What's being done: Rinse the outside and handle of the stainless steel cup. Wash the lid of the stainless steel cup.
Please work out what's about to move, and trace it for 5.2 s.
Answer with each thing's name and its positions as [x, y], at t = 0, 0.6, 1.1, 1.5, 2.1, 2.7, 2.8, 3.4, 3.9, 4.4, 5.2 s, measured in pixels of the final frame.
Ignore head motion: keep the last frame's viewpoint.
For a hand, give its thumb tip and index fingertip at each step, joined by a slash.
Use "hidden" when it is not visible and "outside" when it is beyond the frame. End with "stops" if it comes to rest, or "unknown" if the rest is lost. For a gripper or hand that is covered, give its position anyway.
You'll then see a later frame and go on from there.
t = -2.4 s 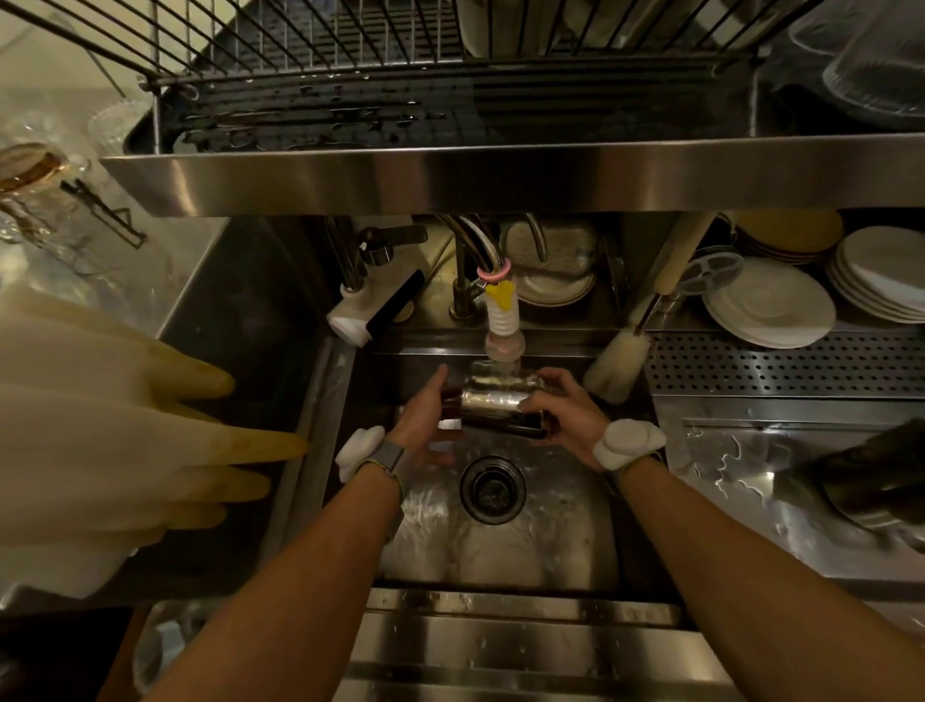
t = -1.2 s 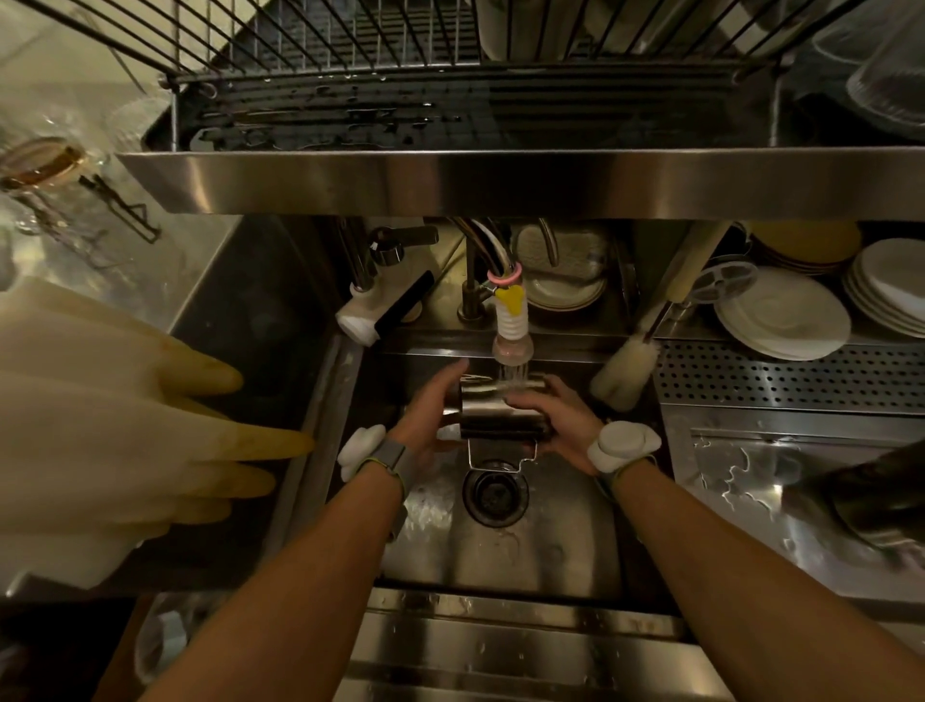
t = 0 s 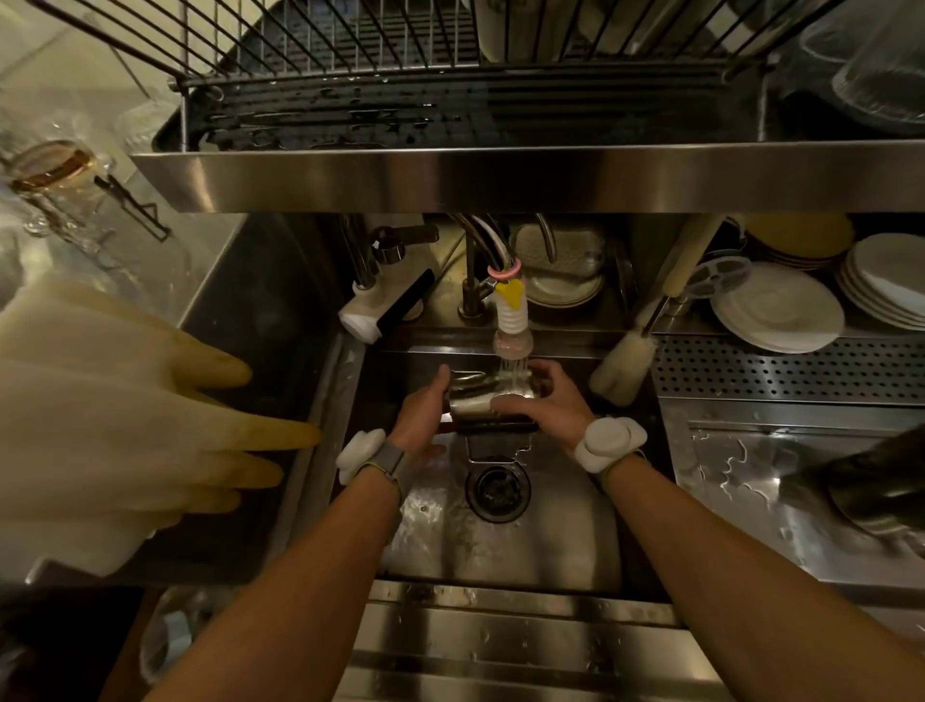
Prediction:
small stainless steel cup: [491, 401] [496, 398] [502, 395] [516, 391] [518, 387] [511, 391] [511, 389] [517, 389] [533, 383] [524, 451] [511, 460]
left hand: [445, 363]/[463, 388] [509, 374]/[499, 393] [447, 358]/[448, 380] [443, 373]/[452, 397] [456, 367]/[462, 391] [454, 268]/[429, 235] [451, 264]/[427, 236] [451, 290]/[420, 239] [470, 421]/[465, 411] [475, 438]/[469, 427] [501, 469]/[524, 443]
right hand: [495, 401]/[524, 363] [469, 440]/[491, 370] [478, 433]/[509, 365] [492, 427]/[526, 360] [489, 423]/[527, 360] [486, 424]/[517, 360] [486, 425]/[518, 358] [496, 426]/[526, 356] [498, 413]/[543, 357] [510, 486]/[532, 433] [504, 490]/[507, 434]

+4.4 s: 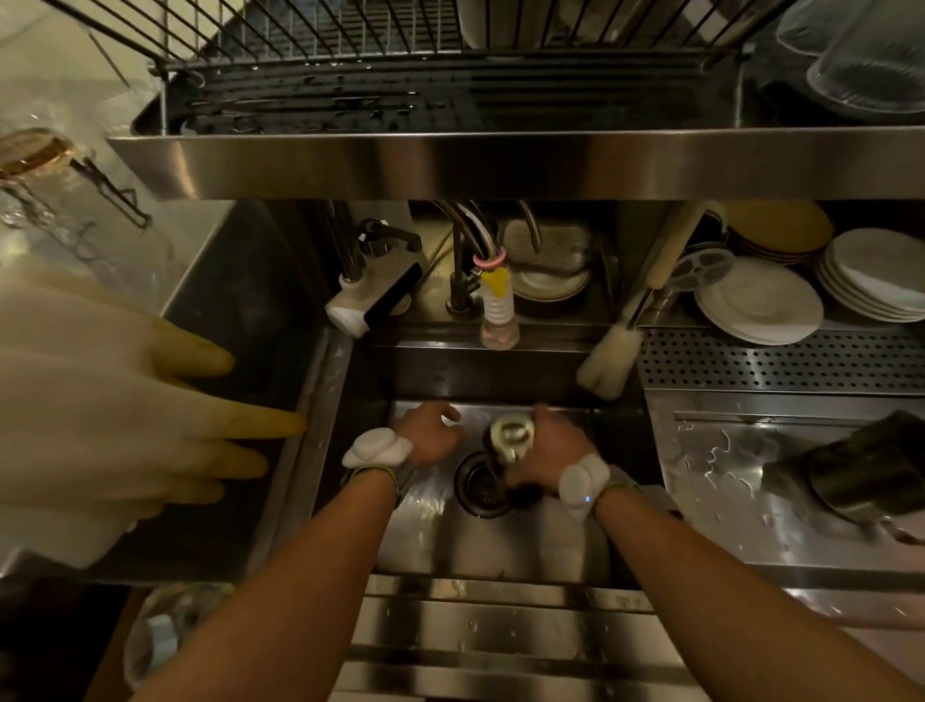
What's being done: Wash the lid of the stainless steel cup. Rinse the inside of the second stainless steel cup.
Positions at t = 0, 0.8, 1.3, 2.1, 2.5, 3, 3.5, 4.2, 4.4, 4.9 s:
small stainless steel cup: [512, 441] [499, 449] [507, 410] [525, 423] [638, 369] [762, 432] [753, 445] stops
large stainless steel cup: [869, 468] [869, 468] [869, 468] [869, 468] [869, 468] [869, 468] [826, 413] [848, 444] [886, 421] [700, 343]
left hand: [464, 431]/[458, 420] [489, 461]/[512, 435] [502, 441]/[509, 397] [526, 436]/[525, 407] [665, 380]/[631, 352] [797, 429]/[771, 413] [915, 413]/[874, 361] outside/[924, 434] outside [727, 312]/[717, 310]
right hand: [498, 478]/[521, 426] [492, 482]/[495, 426] [491, 449]/[513, 389] [511, 470]/[538, 393] [610, 418]/[648, 350] [731, 462]/[785, 420] [858, 439]/[897, 394] [889, 484]/outside outside [746, 405]/[810, 330]

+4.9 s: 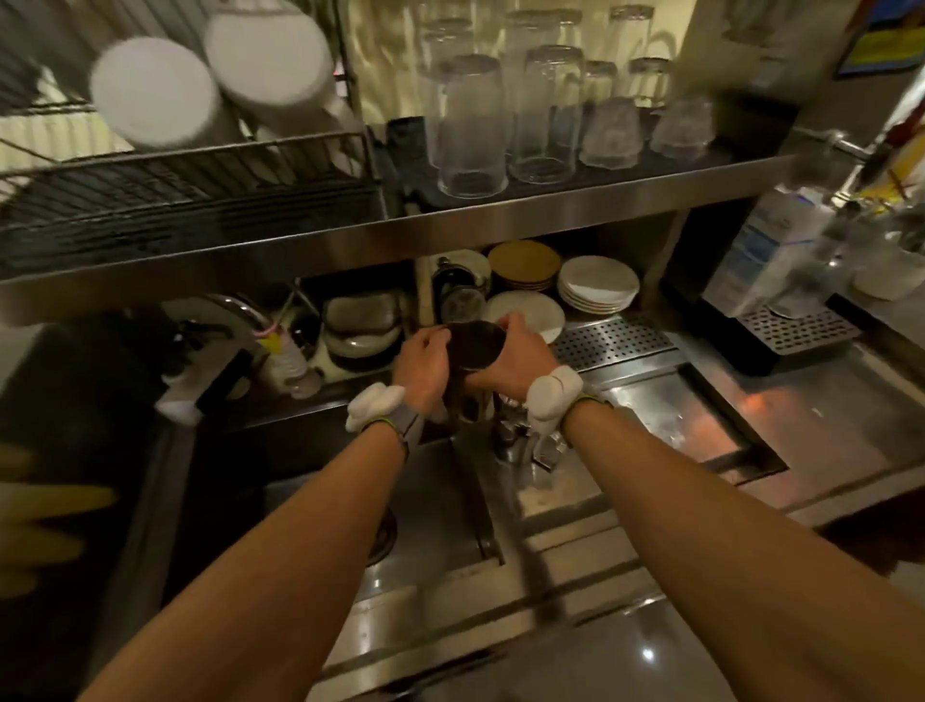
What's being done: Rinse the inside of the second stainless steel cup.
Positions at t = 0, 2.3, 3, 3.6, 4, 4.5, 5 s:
large stainless steel cup: [474, 358] [348, 430] [357, 429] [332, 446] [346, 436] [335, 443] [339, 444]
right hand: [460, 385]/[497, 328] [312, 449]/[325, 393] [321, 450]/[336, 391] [300, 468]/[307, 416] [306, 462]/[327, 406] [290, 460]/[317, 406] [297, 469]/[318, 413]

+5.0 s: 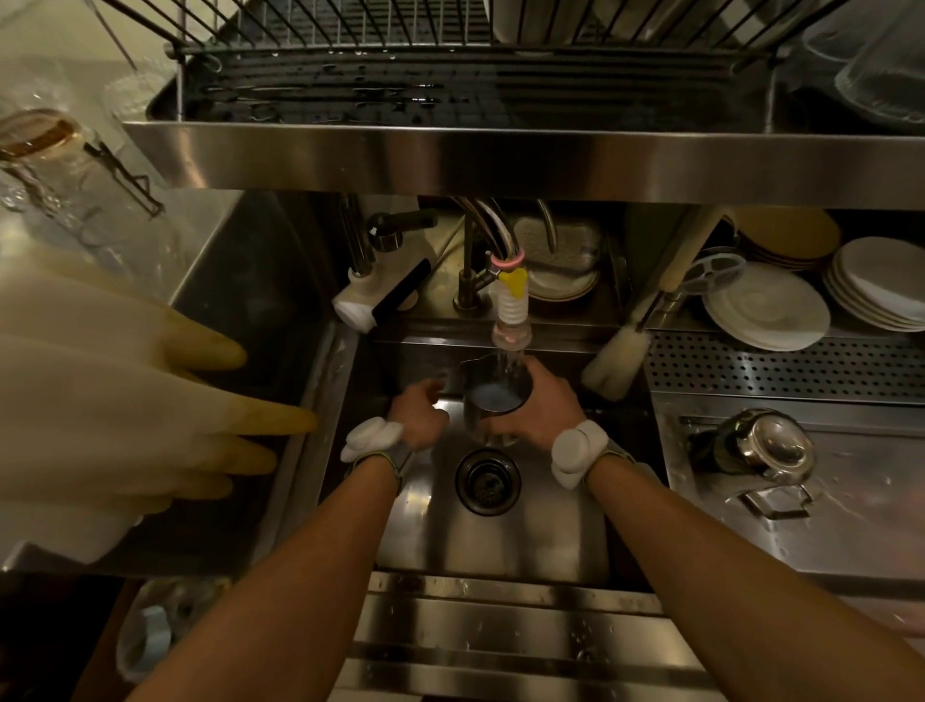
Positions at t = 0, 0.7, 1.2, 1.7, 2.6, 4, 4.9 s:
large stainless steel cup: [496, 391] [499, 406] [492, 409] [538, 437] [546, 411] [500, 397] [500, 372]
left hand: [440, 416]/[444, 383] [464, 448]/[453, 385] [505, 450]/[462, 391] [475, 449]/[453, 412] [450, 436]/[447, 405] [521, 433]/[480, 369] [529, 402]/[480, 339]
right hand: [476, 423]/[501, 360] [477, 428]/[515, 373] [501, 412]/[532, 406] [522, 413]/[536, 416] [519, 397]/[526, 395] [573, 364]/[563, 393] [575, 373]/[563, 400]

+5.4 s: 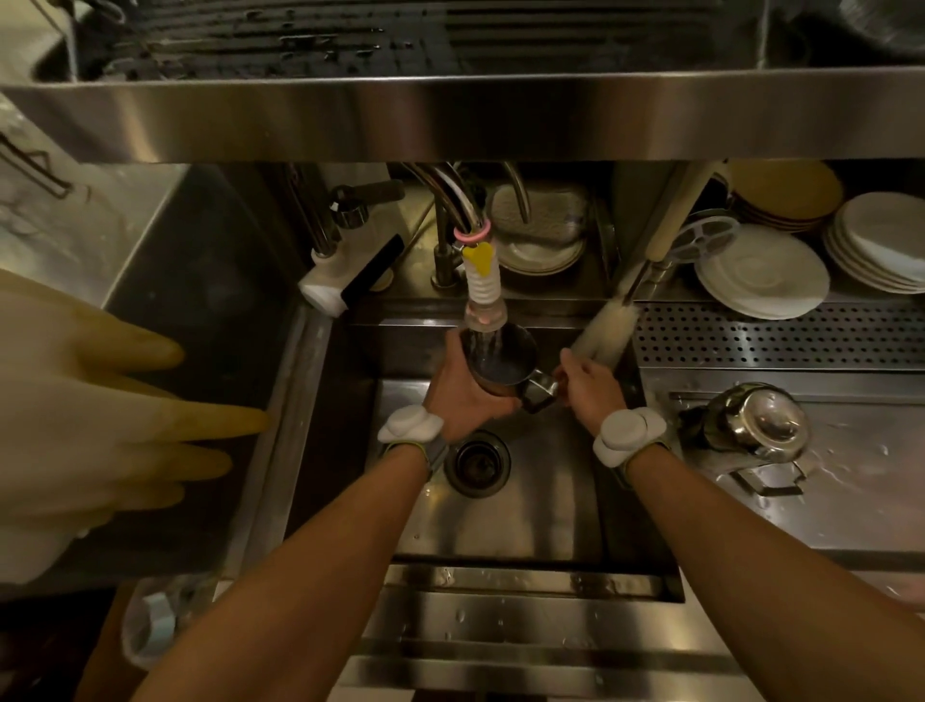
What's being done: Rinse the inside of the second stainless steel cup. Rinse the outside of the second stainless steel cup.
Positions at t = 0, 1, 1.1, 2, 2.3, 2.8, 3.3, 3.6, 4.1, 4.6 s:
large stainless steel cup: [499, 360] [470, 365] [452, 368] [423, 366] [429, 368] [470, 394] [480, 393] [484, 381] [494, 370] [496, 386]
left hand: [521, 401]/[474, 329] [494, 401]/[449, 322] [473, 409]/[429, 322] [446, 418]/[431, 321] [447, 421]/[436, 321] [518, 375]/[452, 357] [513, 398]/[492, 364] [485, 424]/[461, 347] [472, 420]/[441, 397] [463, 410]/[437, 392]
right hand: [564, 348]/[551, 375] [564, 354]/[555, 386] [558, 353]/[548, 387] [537, 348]/[533, 379] [534, 345]/[530, 377] [513, 357]/[514, 384] [530, 358]/[536, 386] [507, 379]/[517, 399] [506, 377]/[511, 395] [516, 379]/[523, 397]

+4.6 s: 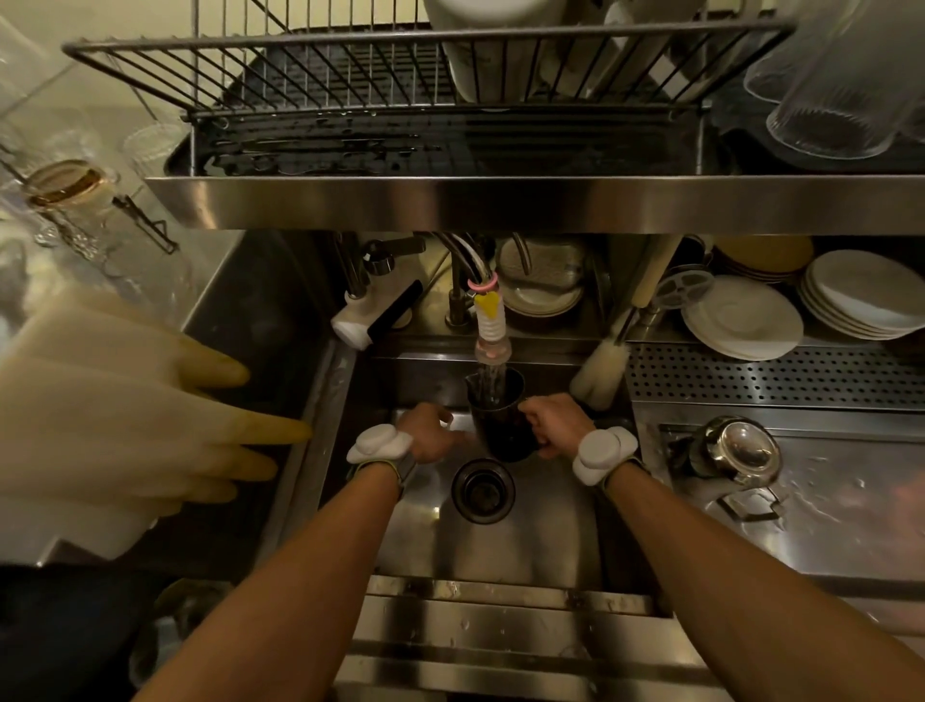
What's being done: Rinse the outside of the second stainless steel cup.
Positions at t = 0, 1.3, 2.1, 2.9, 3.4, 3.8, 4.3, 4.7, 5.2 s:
large stainless steel cup: [502, 412] [553, 347] [481, 399] [534, 384] [545, 338] [493, 403] [491, 412] [479, 406] [492, 402]
left hand: [472, 435]/[448, 418] [492, 422]/[471, 406] [456, 425]/[453, 409] [463, 429]/[452, 410] [467, 430]/[453, 406] [469, 440]/[455, 404] [513, 389]/[496, 407] [487, 377]/[489, 393] [451, 356]/[464, 374]
right hand: [519, 407]/[525, 422] [545, 374]/[557, 374] [504, 391]/[507, 410] [515, 386]/[536, 409] [536, 373]/[550, 367] [513, 370]/[517, 399] [528, 369]/[519, 392] [506, 374]/[506, 384] [460, 395]/[486, 387]

